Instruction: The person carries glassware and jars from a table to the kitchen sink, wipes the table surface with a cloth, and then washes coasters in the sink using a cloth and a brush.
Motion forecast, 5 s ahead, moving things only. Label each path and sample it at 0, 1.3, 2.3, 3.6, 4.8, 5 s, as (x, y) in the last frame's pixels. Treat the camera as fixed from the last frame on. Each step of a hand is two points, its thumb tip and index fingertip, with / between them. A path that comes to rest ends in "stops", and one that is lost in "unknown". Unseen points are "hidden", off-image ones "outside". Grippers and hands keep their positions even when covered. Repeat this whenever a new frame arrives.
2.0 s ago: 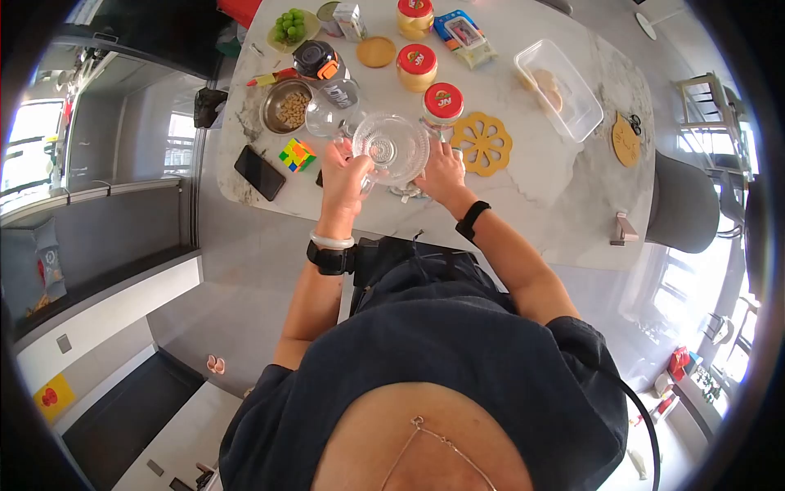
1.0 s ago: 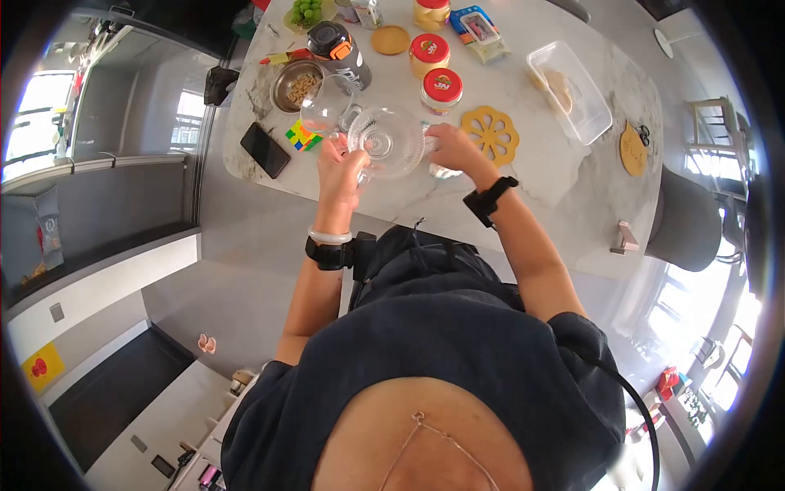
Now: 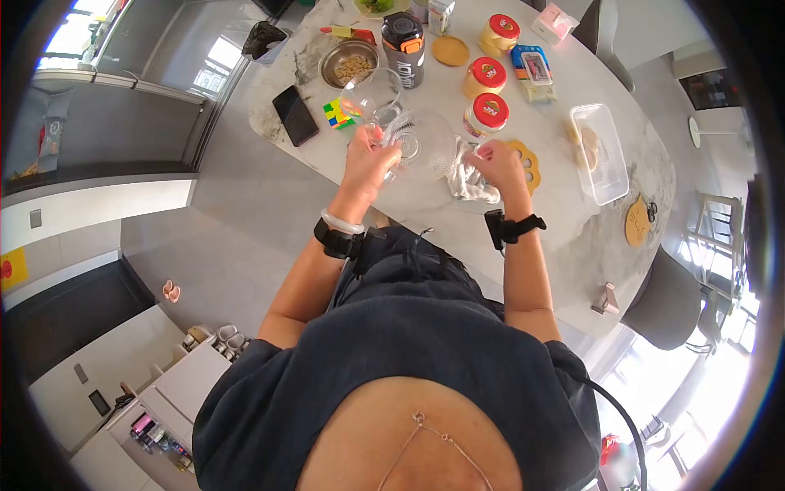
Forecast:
ribbed glass mug: (417, 146) (322, 131) (137, 152) (133, 33) outside outside
plain glass mug: (370, 98) (277, 90) (118, 150) (124, 32) outside outside
empty glass jar with red lid: (486, 117) (405, 93) (137, 94) (140, 5) outside outside
white cloth: (471, 174) (406, 167) hidden hidden hidden hidden
left hand: (393, 150)/(383, 136) (301, 145)/(299, 124) (132, 164)/(129, 160) (128, 39)/(127, 38) outside outside
right hand: (467, 157)/(480, 150) (417, 90)/(438, 65) (132, 81)/(141, 79) outside outside outside

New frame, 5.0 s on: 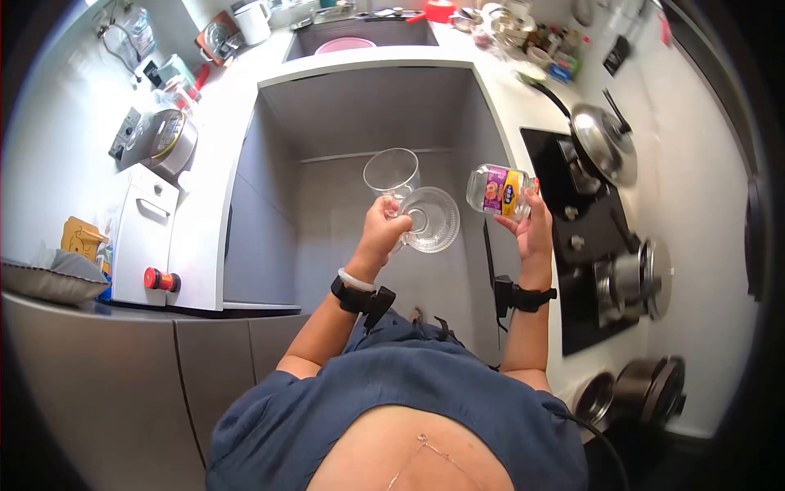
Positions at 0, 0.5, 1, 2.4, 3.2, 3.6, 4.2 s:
ribbed glass mug: (427, 220) (377, 73) (359, 21) (340, 27) (392, 32) (391, 41) (393, 40)
plain glass mug: (391, 173) (349, 59) (339, 17) (333, 24) (379, 29) (373, 39) (373, 41)
empty glass jar with red lid: (500, 191) (426, 50) (396, 5) (364, 24) (415, 35) stops
left hand: (407, 221)/(399, 206) (365, 73)/(357, 70) (351, 20)/(346, 21) (335, 26)/(334, 28) (388, 31)/(384, 32) (387, 43)/(380, 43) (392, 41)/(383, 45)
right hand: (531, 191)/(520, 184) (442, 39)/(443, 48) outside/(408, 6) (362, 18)/(373, 25) (410, 34)/(423, 32) (410, 35)/(420, 30) (406, 34)/(418, 28)

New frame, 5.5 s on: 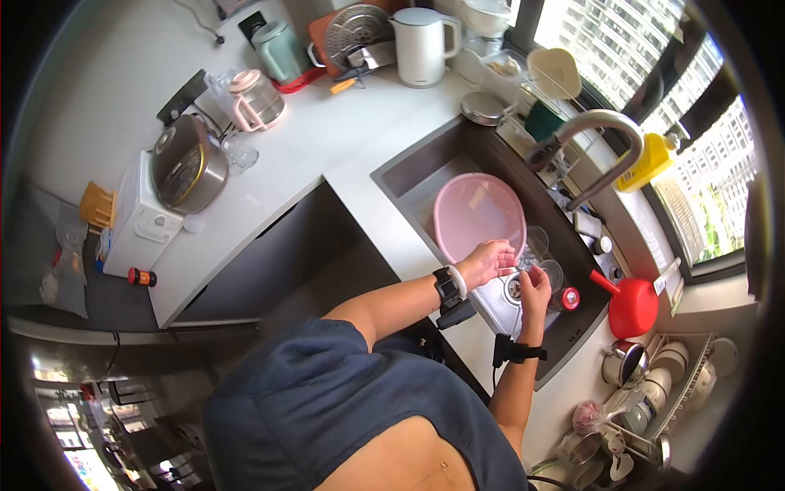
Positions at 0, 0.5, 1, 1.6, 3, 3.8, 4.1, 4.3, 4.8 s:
left hand: (509, 244)/(511, 246) (316, 238)/(321, 232) (202, 292)/(204, 286) (162, 406)/(162, 401) (116, 432)/(116, 430) (97, 401)/(97, 399) (93, 396)/(93, 395) (87, 392)/(87, 391) (88, 400)/(89, 401)
right hand: (523, 271)/(533, 266) (347, 244)/(356, 234) (222, 278)/(227, 268) (165, 394)/(167, 390) (117, 428)/(120, 429) (97, 397)/(99, 396) (93, 393)/(96, 394) (87, 390)/(89, 391) (87, 395)/(89, 395)

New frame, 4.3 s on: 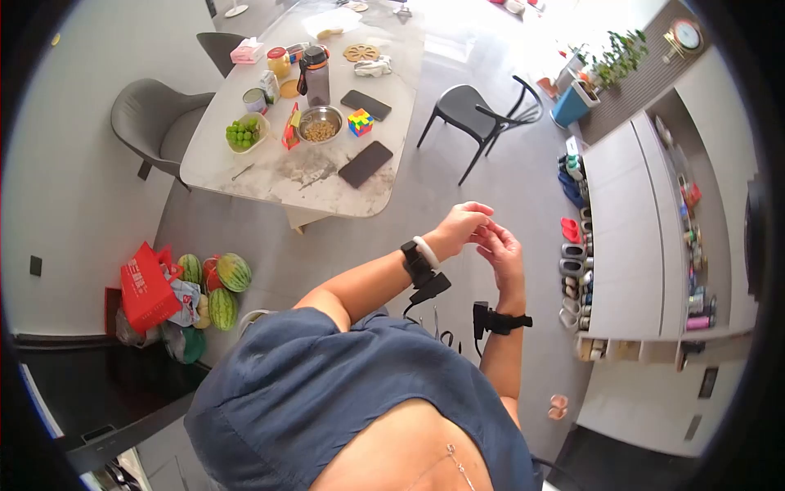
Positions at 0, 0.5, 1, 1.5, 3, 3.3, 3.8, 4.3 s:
red-lidded jar of yellow fruit: hidden (318, 59) (318, 59) (318, 59) (321, 60) (328, 60) (375, 16) (499, 31)
red-lidded jar of yellow fruit: (278, 61) (278, 61) (278, 61) (278, 61) (289, 55) (313, 37) outside (536, 39)
left hand: (486, 218)/(489, 211) (476, 113)/(474, 110) (384, 75)/(378, 72) (349, 50)/(340, 53) (330, 54)/(311, 56) (339, 52)/(318, 58) (388, 12)/(365, 9) (509, 35)/(496, 20)
right hand: (491, 229)/(484, 223) (493, 124)/(487, 125) (405, 73)/(398, 77) (357, 26)/(352, 32) (297, 53)/(282, 48) (317, 36)/(308, 29) outside (534, 35)/(546, 36)

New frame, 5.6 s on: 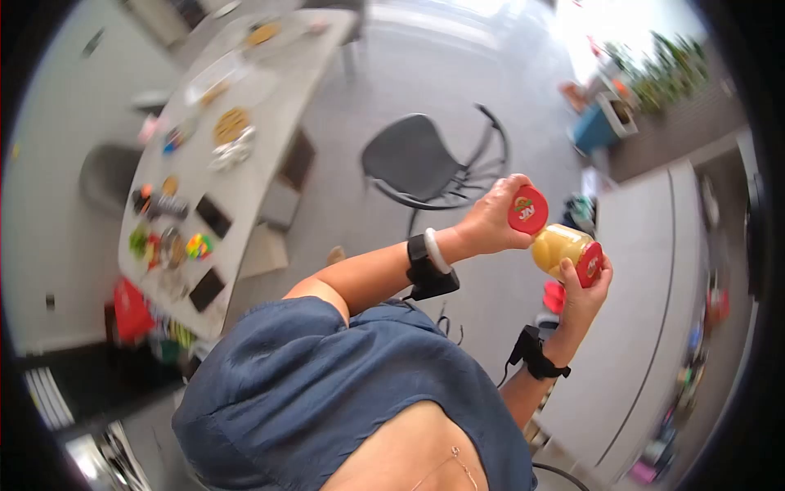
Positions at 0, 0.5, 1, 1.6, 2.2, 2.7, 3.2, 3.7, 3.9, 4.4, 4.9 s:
red-lidded jar of yellow fruit: (524, 210) (247, 98) (187, 104) (148, 148) stops
red-lidded jar of yellow fruit: (568, 254) (297, 96) (220, 77) (165, 115) stops
white cloth: (232, 149) (232, 149) (232, 149) (232, 149) (232, 149) (202, 145) (182, 170) (218, 171) (230, 203) (284, 94) (229, 90)
black smartphone: (213, 216) (213, 216) (213, 216) (213, 216) (213, 216) (213, 216) (174, 210) (172, 214) (171, 203) (178, 194) (178, 194)
left hand: (531, 237)/(528, 186) (255, 104)/(239, 87) (198, 98)/(179, 98) (155, 135)/(140, 149) (154, 133)/(133, 147) (158, 165)/(153, 161) (184, 208)/(163, 206) (183, 211)/(157, 211) (183, 201)/(159, 199) (192, 140)/(175, 128) (196, 73)/(195, 81)
right hand: (568, 259)/(594, 248) (282, 92)/(315, 72) (209, 79)/(225, 61) (162, 119)/(162, 103) (164, 117)/(162, 93) (189, 142)/(179, 138) (167, 182)/(156, 180) (203, 186)/(189, 185) (213, 222)/(201, 235) (272, 89)/(262, 86) (204, 96)/(197, 94)

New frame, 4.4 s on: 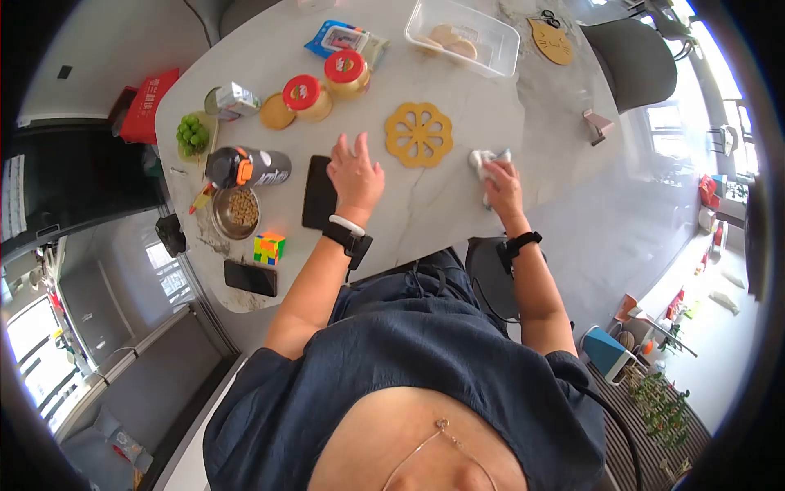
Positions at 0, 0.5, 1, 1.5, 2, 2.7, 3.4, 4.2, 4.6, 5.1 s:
white cloth: (491, 169) (447, 92) (453, 82) (521, 68) (422, 83) (500, 26) (530, 113) (444, 142) (466, 162) (534, 133)
clear plastic box of pastries: (462, 37) (462, 37) (469, 33) (438, 120) (396, 157) (465, 86) (454, 48) stops
left hand: (374, 165)/(362, 134) (429, 53)/(419, 56) (448, 34)/(450, 44) (399, 125)/(397, 134) (369, 172)/(368, 178) (422, 92)/(422, 97) (433, 67)/(431, 72) (388, 154)/(365, 148) (393, 133)/(354, 133) (400, 144)/(367, 128)
right hand: (490, 182)/(485, 166) (418, 92)/(410, 75) (437, 86)/(429, 74) (507, 69)/(510, 54) (408, 104)/(387, 89) (497, 32)/(490, 17) (502, 125)/(521, 102) (429, 181)/(431, 146) (474, 189)/(458, 171) (523, 148)/(521, 124)

